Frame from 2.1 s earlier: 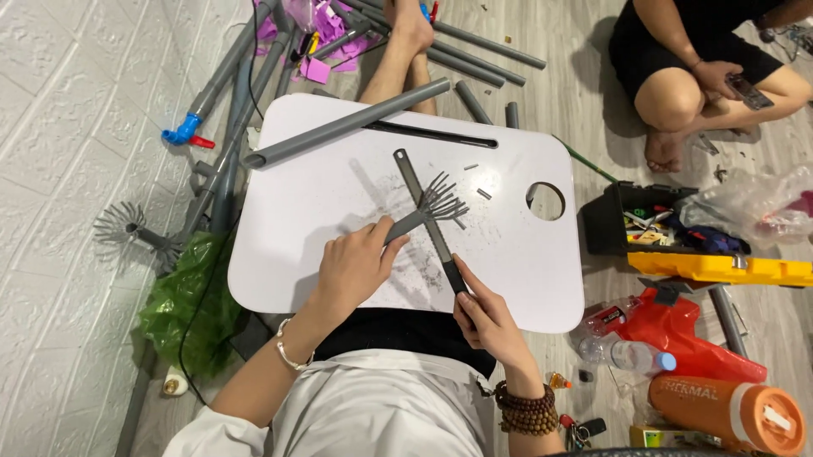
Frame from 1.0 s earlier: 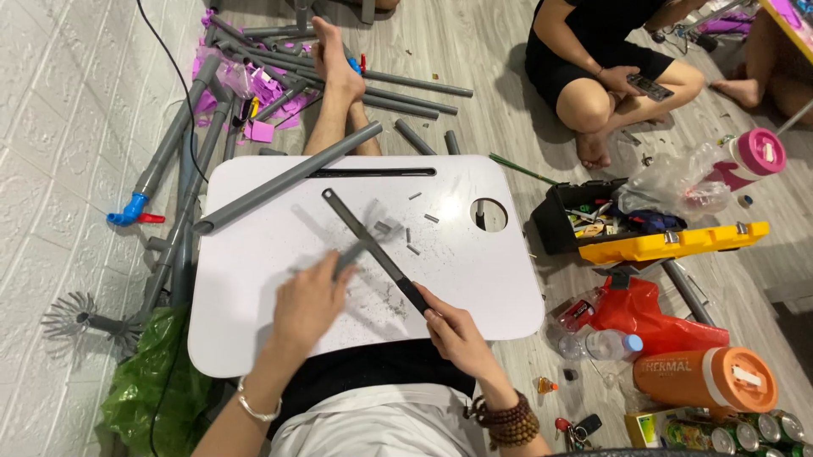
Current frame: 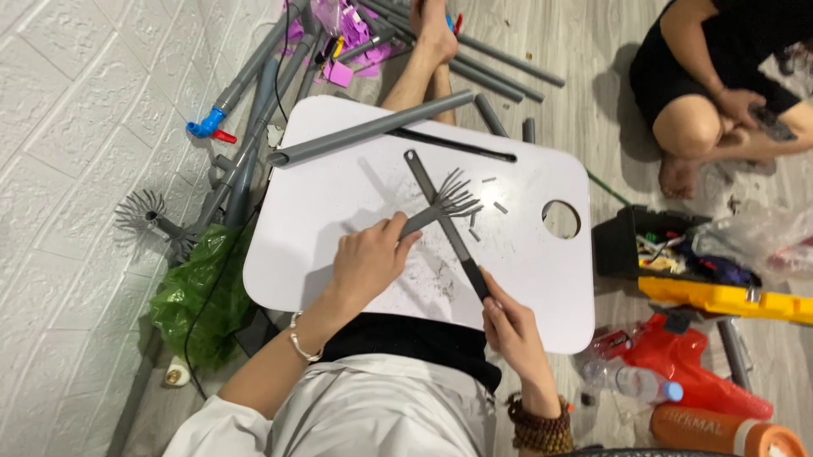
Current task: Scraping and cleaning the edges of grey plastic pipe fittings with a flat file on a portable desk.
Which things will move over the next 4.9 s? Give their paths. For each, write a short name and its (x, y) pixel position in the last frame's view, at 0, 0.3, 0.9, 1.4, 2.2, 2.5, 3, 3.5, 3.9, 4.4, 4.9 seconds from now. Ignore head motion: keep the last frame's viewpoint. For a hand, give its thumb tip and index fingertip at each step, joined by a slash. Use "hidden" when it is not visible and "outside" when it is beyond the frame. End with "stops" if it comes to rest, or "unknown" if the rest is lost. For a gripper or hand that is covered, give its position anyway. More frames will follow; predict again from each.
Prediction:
grey plastic pipe with splayed prongs: (418, 221) (444, 245) (432, 241) (453, 242) (442, 217) (430, 214) (422, 197) (422, 202) (447, 237) (465, 286) (443, 251)
flat metal file with black handle: (448, 227) (461, 213) (453, 218) (463, 209) (464, 207) (462, 219) (460, 218) (448, 203) (486, 215) (474, 224) (462, 233)
left hand: (425, 239)/(411, 234) (445, 257)/(428, 247) (437, 248)/(425, 232) (447, 253)/(429, 243) (438, 234)/(421, 225) (432, 231)/(416, 224) (422, 214)/(415, 224) (423, 208)/(411, 213) (446, 252)/(433, 225) (437, 271)/(467, 258) (441, 269)/(443, 234)
right hand: (487, 302)/(481, 271) (494, 294)/(491, 259) (484, 297)/(481, 262) (494, 291)/(491, 257) (496, 293)/(493, 257) (493, 299)/(505, 255) (566, 329)/(624, 270) (436, 276)/(444, 237) (491, 295)/(495, 256) (507, 304)/(505, 283) (486, 315)/(482, 297)

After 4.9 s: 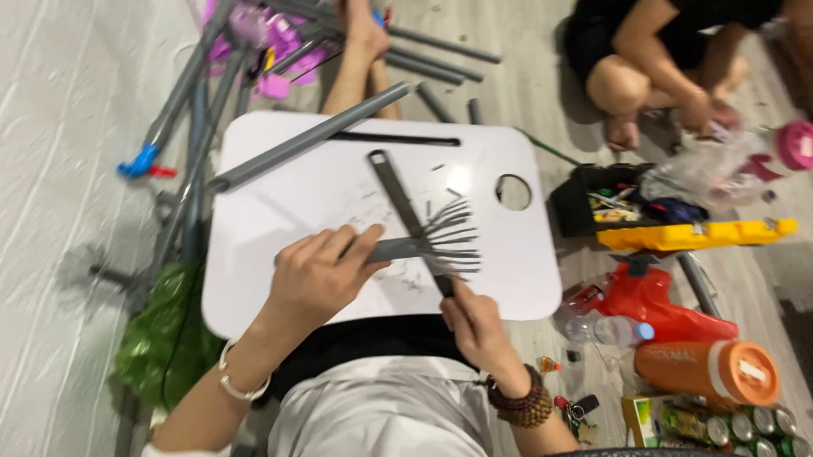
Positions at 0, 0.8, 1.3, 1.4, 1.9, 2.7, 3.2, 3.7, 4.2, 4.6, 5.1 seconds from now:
grey plastic pipe with splayed prongs: (387, 249) (362, 248) (358, 248) (360, 249) (376, 258) (352, 250) (373, 258) (377, 259) (375, 259) (370, 264) (366, 253)
flat metal file with black handle: (413, 226) (370, 243) (360, 242) (362, 243) (379, 247) (364, 247) (377, 251) (380, 249) (375, 249) (372, 255) (400, 239)
left hand: (389, 266)/(383, 232) (376, 258)/(372, 241) (389, 241)/(372, 242) (390, 240)/(371, 241) (402, 252)/(389, 250) (382, 229)/(358, 244) (392, 261)/(375, 274) (402, 261)/(401, 267) (401, 258)/(396, 261) (394, 249)/(367, 267) (376, 240)/(352, 250)
right hand: (449, 301)/(442, 285) (433, 329)/(427, 287) (419, 329)/(414, 292) (418, 329)/(415, 293) (412, 325)/(416, 295) (410, 333)/(404, 299) (409, 326)/(412, 300) (409, 325)/(413, 297) (416, 323)/(414, 293) (417, 326)/(414, 301) (421, 321)/(425, 282)

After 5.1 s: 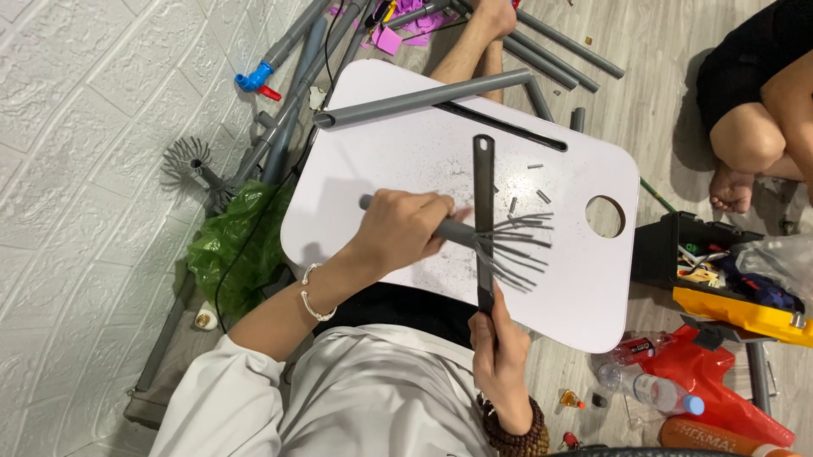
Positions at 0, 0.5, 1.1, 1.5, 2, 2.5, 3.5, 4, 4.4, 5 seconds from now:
grey plastic pipe with splayed prongs: (455, 231) (449, 210) (448, 212) (442, 183) (451, 185) (463, 200) (427, 171) (435, 183) (445, 199) (440, 193)
flat metal file with black handle: (484, 228) (478, 205) (475, 182) (470, 184) (481, 175) (489, 168) (463, 198) (465, 188) (465, 180) (467, 192)
left hand: (470, 222)/(441, 224) (442, 202)/(431, 211) (426, 213)/(429, 217) (418, 178)/(418, 184) (428, 173)/(424, 186) (466, 218)/(449, 204) (425, 182)/(398, 181) (426, 188)/(400, 191) (438, 214)/(416, 208) (442, 221)/(423, 207)
right hand: (481, 313)/(497, 277) (480, 286)/(487, 255) (477, 253)/(476, 228) (476, 257)/(478, 231) (484, 252)/(488, 225) (502, 265)/(502, 235) (486, 277)/(483, 247) (487, 263)/(482, 236) (492, 254)/(483, 228) (495, 262)/(489, 236)

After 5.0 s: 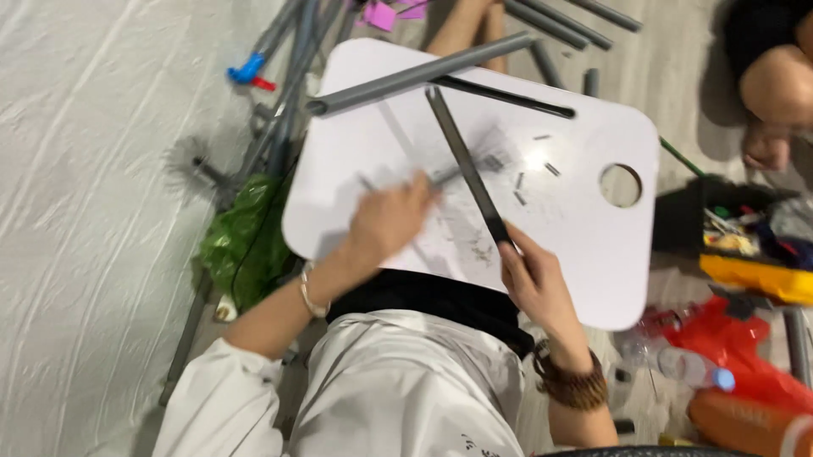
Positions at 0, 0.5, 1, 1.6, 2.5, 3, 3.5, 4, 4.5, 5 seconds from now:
grey plastic pipe with splayed prongs: (443, 178) (461, 197) (456, 201) (408, 165) (438, 182) (432, 183) (406, 167) (448, 196) stops
flat metal file with black handle: (471, 175) (480, 171) (466, 171) (448, 182) (455, 167) (467, 188) (451, 190) (461, 171) stops
left hand: (447, 207)/(427, 193) (455, 214)/(438, 218) (451, 220)/(430, 215) (420, 191)/(403, 194) (433, 196)/(415, 198) (423, 193)/(403, 200) (416, 189)/(398, 184) (432, 198)/(415, 199) (448, 211)/(427, 208) (446, 216)/(429, 207)
right hand: (504, 248)/(497, 220) (508, 243)/(504, 214) (499, 240)/(492, 213) (485, 249)/(473, 225) (491, 247)/(483, 217) (509, 271)/(502, 237) (498, 265)/(488, 234) (494, 249)/(484, 219) stops

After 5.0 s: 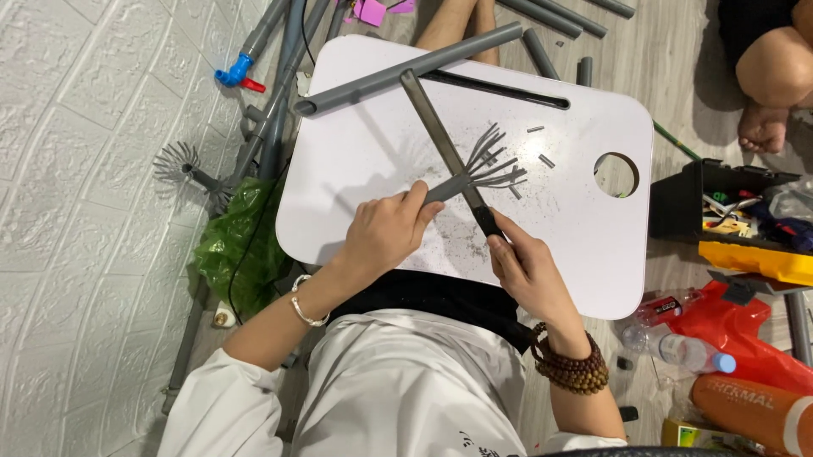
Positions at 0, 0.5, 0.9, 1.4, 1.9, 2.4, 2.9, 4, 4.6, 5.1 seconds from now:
grey plastic pipe with splayed prongs: (445, 190) (389, 151) (420, 174) (433, 195) (436, 197) (440, 203) (442, 226) (454, 229) (406, 142) (413, 147)
flat metal file with black handle: (453, 161) (579, 142) (560, 148) (548, 181) (520, 178) (476, 172) (456, 206) (502, 216) (450, 183) (449, 182)
left hand: (440, 210)/(421, 201) (380, 171)/(370, 171) (419, 191)/(417, 196) (431, 211)/(437, 215) (433, 215)/(449, 213) (434, 223)/(449, 216) (441, 240)/(446, 219) (444, 244)/(449, 207) (405, 161)/(394, 148) (415, 165)/(394, 164)
right hand: (490, 238)/(481, 209) (585, 240)/(579, 204) (545, 280)/(554, 236) (524, 308)/(537, 266) (505, 302)/(530, 261) (482, 294)/(504, 251) (470, 301)/(489, 269) (495, 290)/(486, 280) (472, 262)/(471, 219) (472, 253)/(470, 213)

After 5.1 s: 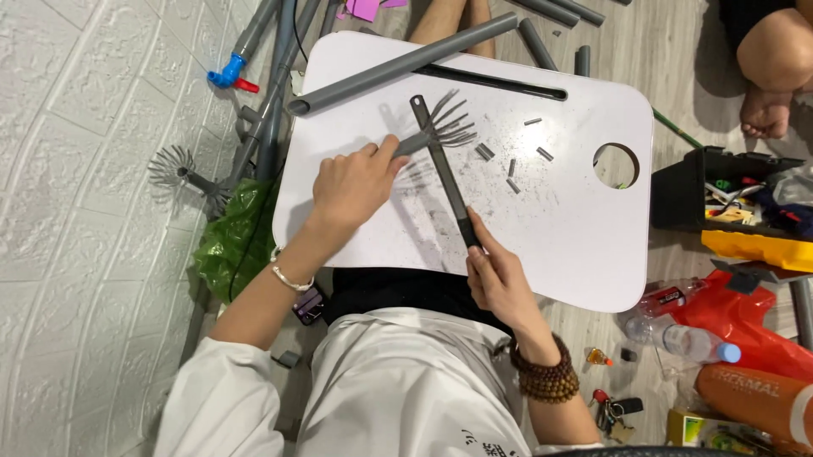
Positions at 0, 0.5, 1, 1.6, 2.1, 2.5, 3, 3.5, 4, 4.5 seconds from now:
grey plastic pipe with splayed prongs: (410, 145) (412, 145) (416, 144) (439, 168) (435, 161) (430, 173) (442, 195) (426, 144) (417, 139) (425, 147)
flat metal file with black handle: (447, 179) (449, 178) (450, 171) (459, 157) (463, 171) (455, 178) (472, 192) (465, 178) (456, 178) (460, 173)
left hand: (413, 162)/(392, 161) (414, 161)/(400, 153) (417, 160)/(396, 158) (434, 186)/(417, 177) (428, 177)/(411, 171) (428, 187)/(437, 182) (442, 206)/(429, 183) (428, 167)/(409, 171) (418, 164)/(398, 167) (426, 160)/(403, 155)
right hand: (471, 251)/(469, 210) (474, 249)/(469, 208) (475, 247)/(473, 205) (480, 235)/(481, 190) (483, 254)/(483, 204) (482, 300)/(491, 246) (503, 291)/(505, 247) (489, 262)/(487, 233) (483, 250)/(478, 224) (488, 245)/(481, 218)

